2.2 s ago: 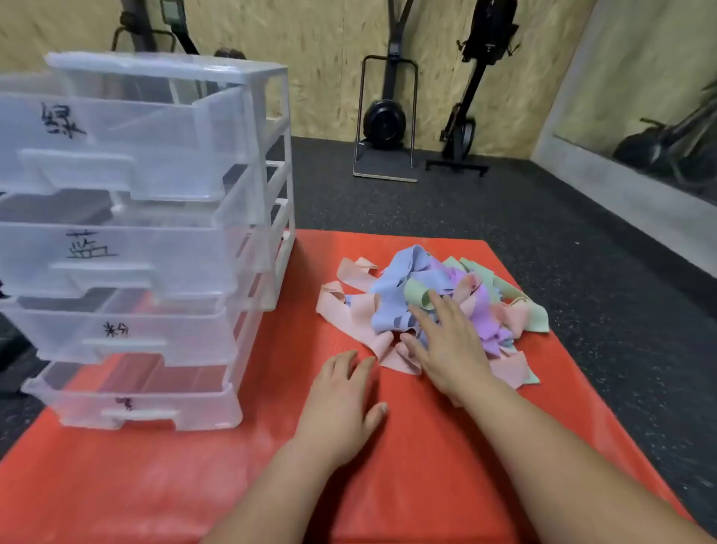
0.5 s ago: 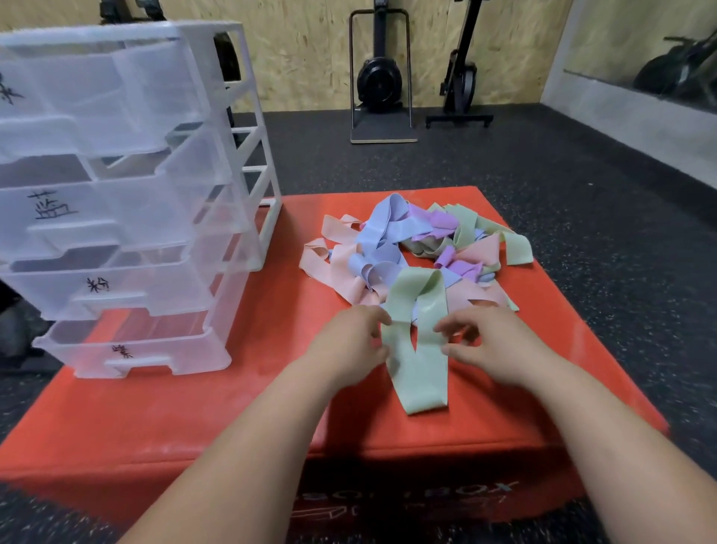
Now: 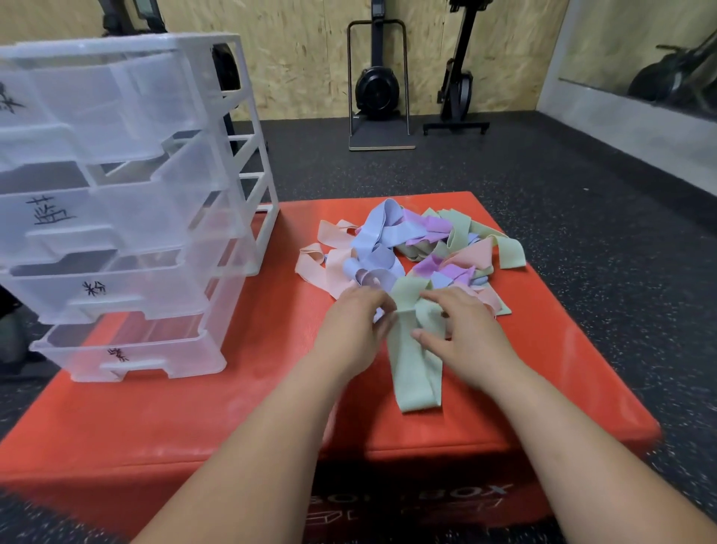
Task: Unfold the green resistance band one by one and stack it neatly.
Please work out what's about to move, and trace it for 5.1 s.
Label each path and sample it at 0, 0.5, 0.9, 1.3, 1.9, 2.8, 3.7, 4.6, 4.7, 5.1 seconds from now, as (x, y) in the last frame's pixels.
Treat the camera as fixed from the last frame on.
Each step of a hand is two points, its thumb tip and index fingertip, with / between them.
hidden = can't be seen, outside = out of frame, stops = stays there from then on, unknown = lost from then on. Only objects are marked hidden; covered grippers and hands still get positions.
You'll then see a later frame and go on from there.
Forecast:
green resistance band: (413, 345) (390, 310) (388, 330) (392, 389) (400, 389) stops
green resistance band: (505, 248) (505, 248) (505, 248) (505, 248) (505, 248) (477, 241) (440, 265) (400, 276) (401, 272) (405, 309)
left hand: (391, 314)/(391, 315) (365, 276)/(365, 278) (298, 304)/(299, 305) (306, 397)/(293, 384) (363, 357)/(354, 327) (382, 310)/(384, 287) (405, 310)/(397, 277) (343, 261)/(346, 252) (329, 258)/(328, 247) (310, 301)/(306, 275)
right hand: (411, 335)/(418, 298) (400, 349)/(412, 338) (466, 356)/(467, 345) (475, 387)/(478, 367) (477, 347)/(480, 321) (484, 254)/(476, 244) (449, 267)/(446, 240) (439, 298)/(444, 294) (455, 296)/(464, 292) (482, 327)/(484, 313)

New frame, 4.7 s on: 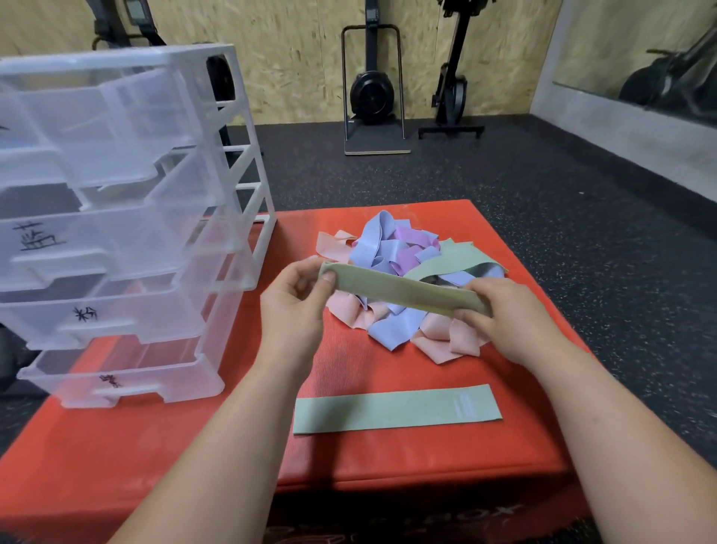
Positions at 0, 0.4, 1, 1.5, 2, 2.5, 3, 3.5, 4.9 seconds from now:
green resistance band: (403, 290) (409, 332) (395, 403) (396, 417) (397, 412) (398, 406) stops
green resistance band: (451, 260) (451, 260) (451, 260) (451, 260) (451, 260) (451, 260) (448, 260) (404, 287) (385, 284)
left hand: (329, 278)/(329, 267) (310, 322)/(306, 295) (290, 396)/(303, 384) (310, 439)/(318, 389) (310, 434)/(316, 388) (350, 359)/(348, 328) (366, 330)/(369, 310) (387, 318)/(376, 273) (375, 293)/(379, 288)
right hand: (458, 314)/(468, 310) (488, 349)/(489, 333) (485, 402)/(477, 372) (490, 441)/(473, 389) (493, 430)/(473, 385) (445, 315)/(440, 291) (418, 286)/(418, 282) (416, 296)/(410, 269) (386, 285)/(384, 276)

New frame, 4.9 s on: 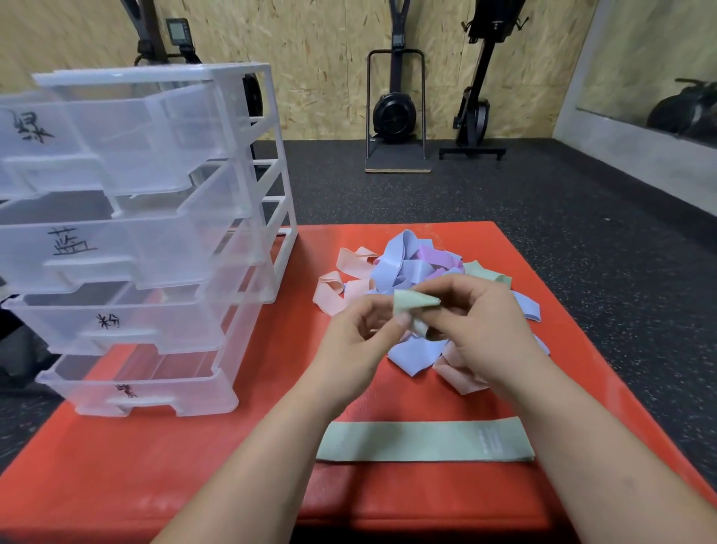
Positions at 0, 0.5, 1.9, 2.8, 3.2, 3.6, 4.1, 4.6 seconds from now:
green resistance band: (413, 307) (444, 331) (419, 447) (428, 441) stops
green resistance band: (485, 274) (485, 274) (485, 274) (485, 274) (485, 274) (487, 285) (479, 307) (476, 327)
left hand: (403, 317)/(407, 312) (397, 378)/(387, 375) (328, 454)/(331, 405) (351, 433)/(345, 389) (390, 382)/(394, 358) (400, 361)/(406, 342) (410, 340)/(410, 322) (451, 355)/(452, 328)
right hand: (416, 309)/(413, 299) (490, 297)/(490, 293) (524, 470)/(513, 417) (508, 421)/(500, 388) (512, 346)/(495, 330) (511, 286)/(508, 275) (517, 297)/(506, 281) (510, 309)/(502, 300)

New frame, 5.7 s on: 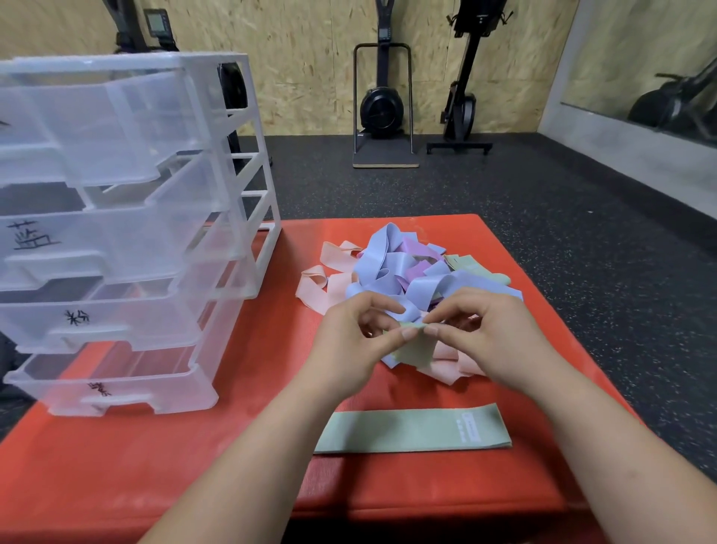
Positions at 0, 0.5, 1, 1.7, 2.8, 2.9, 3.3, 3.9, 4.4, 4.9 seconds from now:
green resistance band: (416, 345) (424, 366) (420, 349) (433, 323) (427, 330) (424, 339) (404, 389) (397, 429) stops
left hand: (413, 329)/(401, 312) (407, 326)/(403, 304) (401, 321)/(399, 297) (417, 312)/(434, 316) (380, 357)/(369, 354) (360, 361)/(354, 356) (308, 390)/(309, 376) (312, 436)/(314, 401) (303, 459)/(313, 398) (328, 434)/(327, 377)
right hand: (427, 331)/(428, 325) (439, 321)/(436, 315) (444, 304)/(443, 296) (469, 262)/(474, 244) (485, 305)/(488, 273) (502, 312)/(507, 284) (507, 386)/(503, 368) (484, 428)/(480, 410) (493, 460)/(473, 404) (475, 434)/(463, 386)

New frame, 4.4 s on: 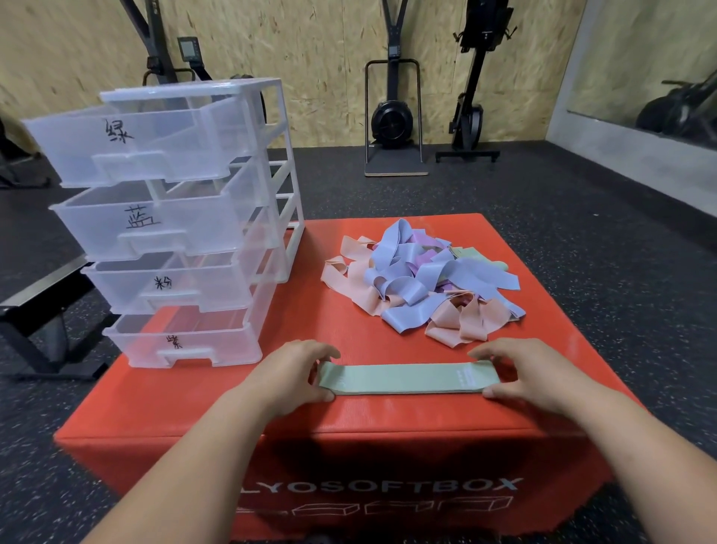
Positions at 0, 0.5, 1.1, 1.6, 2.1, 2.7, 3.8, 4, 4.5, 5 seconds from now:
green resistance band: (475, 257) (475, 257) (475, 257) (467, 249) (437, 306) (432, 318) (429, 290) (430, 295) (445, 308) (426, 342)
left hand: (333, 397)/(340, 352) (354, 376)/(351, 336) (398, 309)/(398, 286) (399, 309)/(401, 290) (415, 317)/(410, 292) (416, 299)/(416, 284) (419, 297)/(418, 267) (419, 306)/(418, 296) (376, 330)/(377, 323) (354, 330)/(352, 322)
right hand: (487, 400)/(471, 358) (471, 376)/(462, 341) (474, 261)/(481, 258) (482, 257)/(479, 251) (457, 295)/(456, 263) (421, 296)/(424, 280) (434, 288)/(433, 263) (438, 281)/(437, 259) (499, 283)/(502, 272) (499, 325)/(499, 320)

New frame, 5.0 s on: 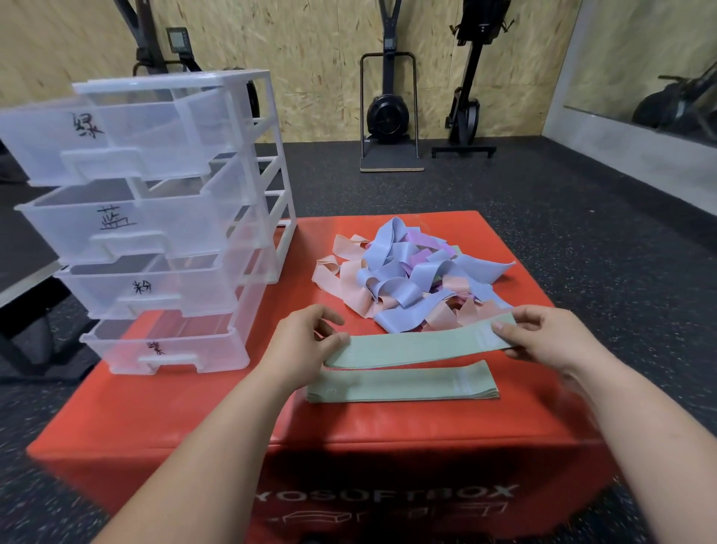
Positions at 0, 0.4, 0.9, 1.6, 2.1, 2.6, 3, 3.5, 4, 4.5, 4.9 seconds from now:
green resistance band: (419, 347) (401, 378) (403, 384) stops
green resistance band: hidden hidden hidden hidden (453, 247) (453, 247) (453, 247) (453, 247) (453, 247) (435, 262) (464, 255)
left hand: (344, 335)/(342, 326) (325, 357)/(326, 345) (338, 362)/(340, 341) (332, 401)/(341, 355) (372, 321)/(373, 302) (380, 311)/(385, 298) (383, 311)/(387, 296) (377, 311)/(379, 296) (375, 308)/(378, 295) (381, 306)/(384, 292) (393, 305)/(398, 291)
right hand: (494, 329)/(494, 323) (479, 366)/(482, 350) (471, 380)/(464, 349) (470, 406)/(456, 361) (444, 303)/(441, 283) (422, 276)/(434, 267) (440, 288)/(441, 286) (432, 291)/(422, 272) (432, 274)/(428, 274) (454, 252)/(460, 243) (487, 246)/(491, 235)

